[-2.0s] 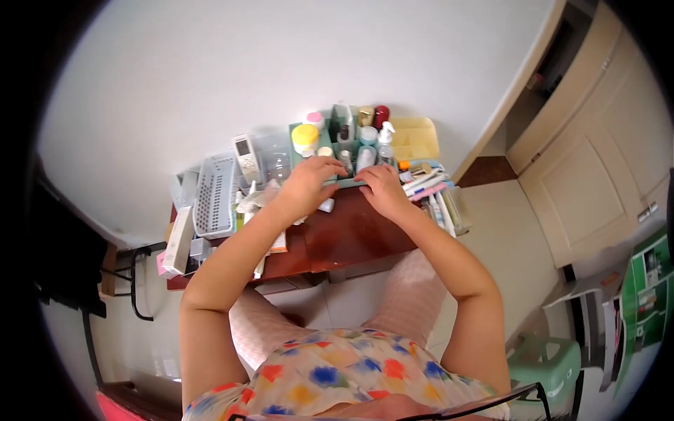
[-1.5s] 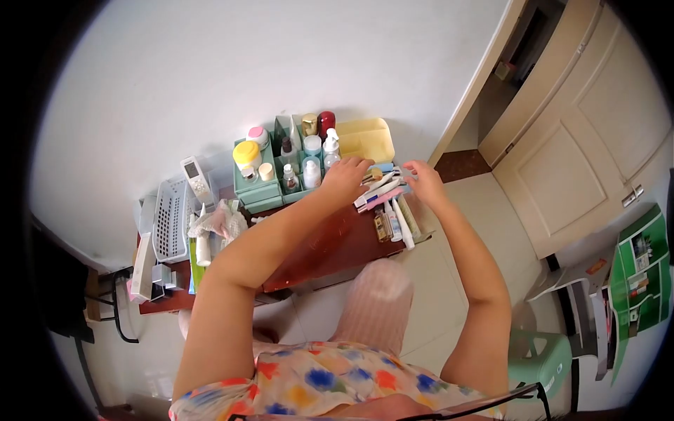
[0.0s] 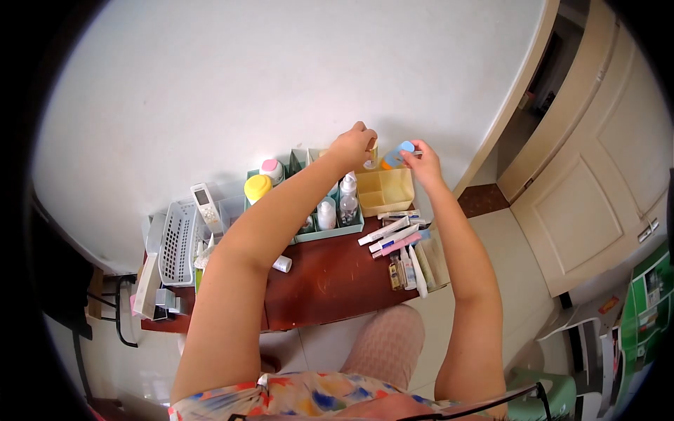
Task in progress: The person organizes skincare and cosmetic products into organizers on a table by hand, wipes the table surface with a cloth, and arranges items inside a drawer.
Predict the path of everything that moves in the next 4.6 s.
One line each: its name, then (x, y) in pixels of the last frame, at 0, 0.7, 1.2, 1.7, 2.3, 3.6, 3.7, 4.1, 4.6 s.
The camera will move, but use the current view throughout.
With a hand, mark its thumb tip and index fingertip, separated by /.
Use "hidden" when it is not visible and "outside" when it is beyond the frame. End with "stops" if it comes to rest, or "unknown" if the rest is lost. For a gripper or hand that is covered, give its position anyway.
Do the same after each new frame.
blue bottle with orange cap: (398, 155) (376, 160) stops
small gold-capped bottle: (371, 154) hidden hidden (361, 165) stops
slim white tube: (383, 230) (383, 230) (383, 230) (383, 230) hidden hidden hidden (385, 160) (388, 161)
white tube with blue label: (394, 238) (394, 238) (394, 238) (394, 238) (395, 237) (390, 160) (390, 160) (390, 155) (395, 156)
left hand: (368, 156)/(371, 143) (359, 159)/(357, 160) (359, 157)/(360, 157) (396, 214)/(393, 216) (406, 223)/(402, 219) (381, 150)/(382, 150) (380, 152)/(382, 151) (379, 149)/(383, 146) (407, 226)/(404, 220)
right hand: (400, 151)/(405, 147) (373, 166)/(376, 157) (378, 169)/(381, 154) (421, 212)/(422, 212) (417, 228)/(416, 225) (395, 153)/(397, 152) (394, 156)/(394, 152) (400, 159)/(399, 149) (439, 217)/(442, 219)

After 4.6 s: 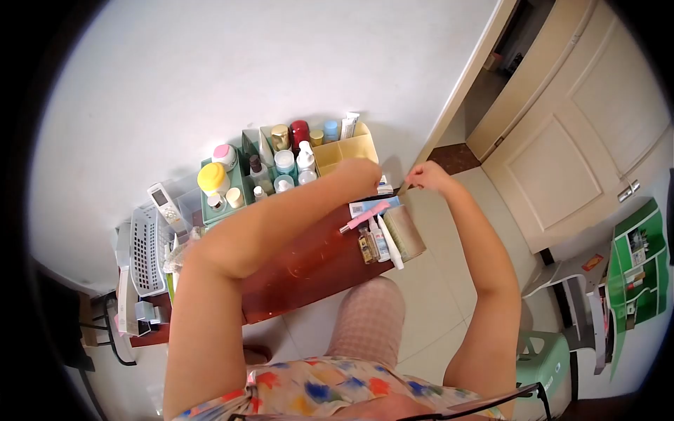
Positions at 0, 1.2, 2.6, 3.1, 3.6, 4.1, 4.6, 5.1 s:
pink tube: (365, 216) (356, 214) hidden hidden (352, 129) stops
small white ointment tube: (384, 187) (381, 172) (360, 127) stops
light blue tube: (375, 206) (375, 206) (375, 206) (375, 206) (375, 206) (384, 205) (379, 193) (365, 151)
brown cosmetic tube: (370, 191) (370, 191) (370, 191) (370, 191) (389, 189) (389, 189) (357, 198) (328, 150)
left hand: (372, 195)/(369, 189) (367, 209)/(365, 204) (352, 122)/(354, 116) (366, 131)/(362, 129) (380, 191)/(379, 184) (387, 196)/(384, 185) (362, 186)/(361, 173) (332, 142)/(331, 127)
right hand: (407, 182)/(410, 184) (387, 165)/(386, 167) (364, 120)/(365, 121) (386, 136)/(387, 138) (400, 200)/(403, 202) (396, 202)/(397, 203) (393, 174)/(395, 177) (387, 138)/(387, 142)

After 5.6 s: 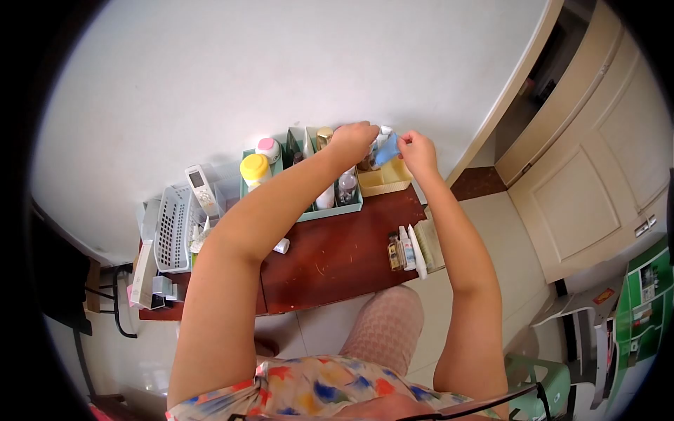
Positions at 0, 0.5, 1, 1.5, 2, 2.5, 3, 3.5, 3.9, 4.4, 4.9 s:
light blue tube: (386, 152) (376, 161) (378, 153) stops
amber glass bottle: (394, 254) (394, 254) (394, 254) (394, 254) (388, 253) (368, 254) (372, 239) (372, 169) (370, 171) (368, 175) (367, 178)
small white spray bottle: (406, 249) (406, 249) (406, 249) (406, 246) (397, 239) (369, 226) (388, 206) (407, 179) (396, 170) (383, 167) (381, 174)
left hand: (367, 150)/(370, 139) (366, 154)/(368, 145) (372, 156)/(370, 153) (377, 264)/(378, 251) (387, 257)/(378, 235) (365, 242)/(361, 230) (365, 228)/(361, 213) (372, 174)/(372, 158) (367, 174)/(370, 165) (370, 178)/(370, 176) (379, 214)/(385, 203)
right hand: (399, 140)/(400, 143) (375, 146)/(377, 146) (394, 163)/(396, 161) (412, 259)/(415, 252) (401, 258)/(402, 251) (376, 236)/(386, 235) (384, 212)/(392, 199) (403, 184)/(411, 173) (393, 175)/(400, 163) (379, 174)/(384, 168) (410, 199)/(412, 186)

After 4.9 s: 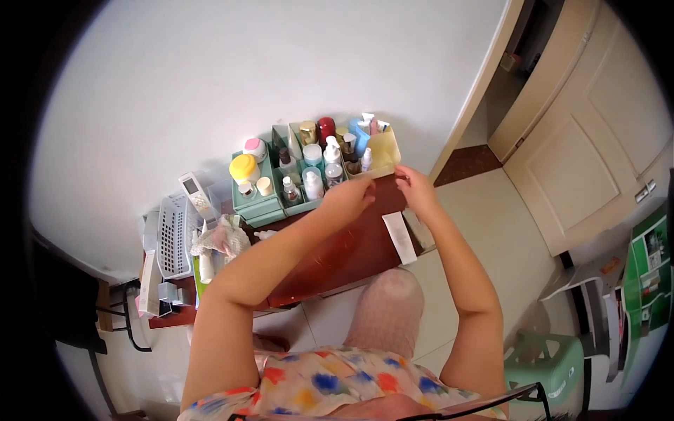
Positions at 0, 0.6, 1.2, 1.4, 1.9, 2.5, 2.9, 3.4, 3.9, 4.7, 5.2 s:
wide white tube: (400, 237) (398, 242) (394, 214) (396, 204) (387, 217) (390, 174) (383, 147) (379, 144) (372, 151) stops
beige carton: (420, 230) (420, 227) (408, 214) (411, 205) (403, 210) (411, 170) (400, 142) (390, 139) (388, 146) stops
pink and white cloth: (223, 237) (223, 237) (223, 237) (223, 237) (223, 237) (223, 237) (223, 237) (223, 237) (223, 237) (214, 260) (254, 256)
yellow-green spray bottle: (203, 290) (203, 290) (203, 290) (203, 290) (203, 290) (203, 290) (203, 290) (203, 290) (203, 290) (192, 271) (199, 268)
left hand: (366, 199)/(371, 187) (399, 246)/(386, 237) (400, 246)/(397, 224) (390, 237)/(389, 214) (381, 258)/(381, 228) (388, 200)/(385, 185) (389, 163)/(380, 154) (387, 169)/(374, 163) (343, 234)/(344, 205) (205, 303)/(197, 289) (210, 299)/(193, 284)
right hand: (397, 181)/(397, 168) (423, 231)/(440, 219) (394, 227)/(424, 214) (394, 222)/(420, 206) (387, 233)/(410, 220) (389, 179)/(412, 172) (378, 151)/(403, 147) (376, 158)/(401, 151) (345, 197)/(352, 176) (228, 250)/(218, 248) (208, 249)/(209, 234)

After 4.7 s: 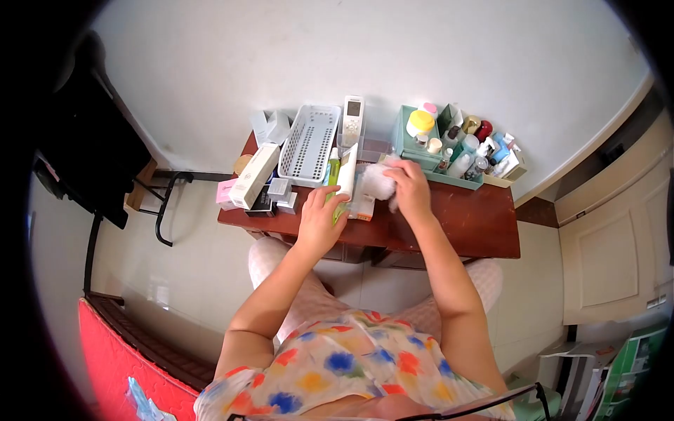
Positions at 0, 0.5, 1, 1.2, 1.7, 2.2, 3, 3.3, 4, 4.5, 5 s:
pink and white cloth: (378, 181) (417, 195) stops
yellow-green spray bottle: (334, 181) (332, 183) (330, 184) (329, 186) (321, 158) (377, 61) (369, 84) (366, 83) (354, 86) (352, 90) (355, 83)
large white cream tube: (348, 173) (348, 173) (347, 173) (354, 162) (406, 115) (419, 89) (390, 91) (391, 92) (385, 91) (368, 110) (371, 106)
left hand: (344, 215)/(346, 198) (337, 216)/(329, 193) (329, 207)/(319, 182) (325, 210)/(315, 186) (327, 162)/(327, 142) (384, 66)/(375, 50) (371, 85)/(369, 64) (371, 81)/(367, 63) (354, 93)/(356, 77) (355, 97)/(350, 90) (340, 86)/(341, 73)
right hand: (396, 179)/(389, 173) (363, 170)/(369, 158) (342, 152)/(357, 140) (352, 139)/(365, 127) (412, 97)/(417, 96) (427, 81)/(433, 80) (393, 84)/(399, 80) (394, 85)/(400, 80) (388, 85)/(393, 79) (373, 97)/(374, 99) (384, 99)/(381, 93)

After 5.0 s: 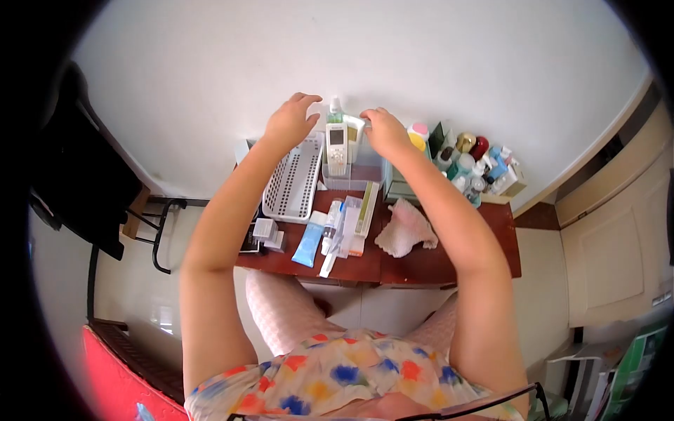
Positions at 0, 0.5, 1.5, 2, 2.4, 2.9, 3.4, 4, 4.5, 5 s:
clear plastic case: (349, 223) (349, 223) (336, 198) (354, 147) (368, 140) (368, 141) (371, 144) stops
slim green and white box: (366, 208) (366, 208) (361, 210) (404, 148) (397, 121) (384, 118) (380, 136) (382, 142) stops
left hand: (318, 115)/(319, 100) (353, 265)/(347, 226) (318, 235)/(326, 217) (356, 137)/(358, 124) (364, 127)/(367, 119) (366, 129)/(371, 122) (364, 129)/(366, 127) (321, 177)/(337, 159) (327, 281)/(328, 264) (335, 259)/(333, 244)
right hand: (368, 125)/(365, 118) (366, 225)/(380, 201) (366, 221)/(379, 201) (415, 146)/(429, 132) (409, 118)/(418, 106) (389, 106)/(395, 97) (386, 128)/(386, 127) (379, 180)/(375, 169) (354, 271)/(343, 253) (352, 273)/(347, 253)

